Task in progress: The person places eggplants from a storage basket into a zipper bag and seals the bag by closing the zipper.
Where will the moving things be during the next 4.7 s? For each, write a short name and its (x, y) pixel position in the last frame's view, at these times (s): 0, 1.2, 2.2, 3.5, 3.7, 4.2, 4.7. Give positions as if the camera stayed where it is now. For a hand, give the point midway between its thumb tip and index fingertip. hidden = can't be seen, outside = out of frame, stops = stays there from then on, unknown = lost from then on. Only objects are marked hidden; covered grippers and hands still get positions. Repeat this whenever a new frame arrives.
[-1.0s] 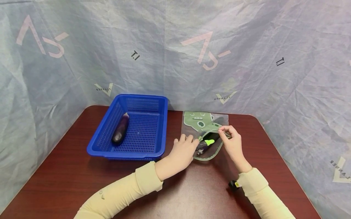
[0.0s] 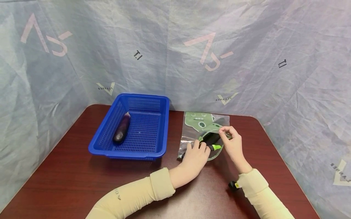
dark eggplant with bright green stem: (206, 148) (203, 150) (204, 151) (206, 150) (207, 149) (209, 145) (210, 142)
left hand: (206, 152) (207, 154) (199, 160) (205, 159) (208, 158) (211, 155) (213, 151)

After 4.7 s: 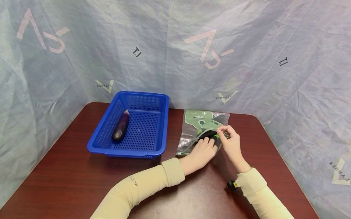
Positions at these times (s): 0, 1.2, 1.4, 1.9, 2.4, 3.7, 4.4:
left hand: (213, 150) (212, 151) (211, 150) (210, 154) (202, 151) (179, 129) (162, 113)

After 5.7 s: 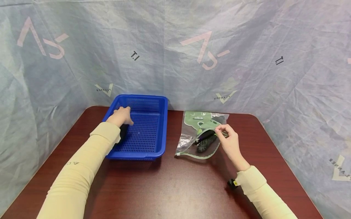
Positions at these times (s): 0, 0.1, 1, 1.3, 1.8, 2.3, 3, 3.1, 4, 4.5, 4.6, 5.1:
long purple eggplant with pale stem: (122, 130) (122, 130) (124, 129) (124, 129) (124, 128) (125, 127) (129, 125) (130, 124) (134, 118) (137, 118) (138, 118) (142, 117)
left hand: (130, 116) (129, 117) (128, 124) (128, 124) (128, 124) (128, 123) (132, 119) (133, 118) (138, 114) (142, 114) (143, 114) (146, 115)

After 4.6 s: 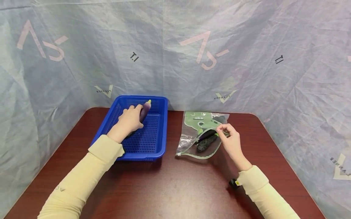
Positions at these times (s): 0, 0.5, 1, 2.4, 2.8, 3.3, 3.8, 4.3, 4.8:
long purple eggplant with pale stem: (138, 119) (141, 118) (148, 118) (166, 125) (171, 128) (177, 135) (184, 141) (188, 144) (193, 146)
left hand: (143, 115) (146, 116) (152, 117) (169, 127) (174, 128) (183, 138) (191, 144) (195, 149) (201, 150)

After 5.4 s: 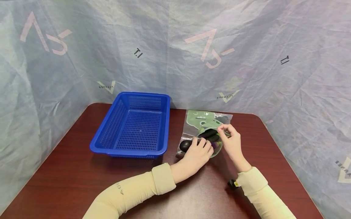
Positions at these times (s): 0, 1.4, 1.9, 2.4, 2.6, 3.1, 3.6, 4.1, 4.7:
long purple eggplant with pale stem: (200, 145) (204, 150) (204, 151) (205, 151) (207, 150) (210, 147) (212, 144) (215, 140) (215, 139)
left hand: (210, 149) (204, 156) (195, 162) (199, 160) (202, 159) (208, 155) (211, 151) (216, 148) (218, 145)

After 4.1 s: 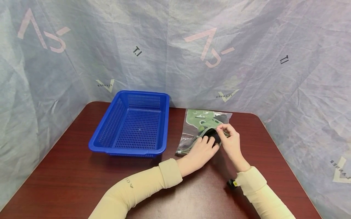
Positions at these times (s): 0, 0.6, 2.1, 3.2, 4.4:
left hand: (215, 147) (217, 145) (184, 150) (188, 149) (188, 146)
right hand: (218, 129) (218, 128) (227, 130) (235, 140) (193, 146)

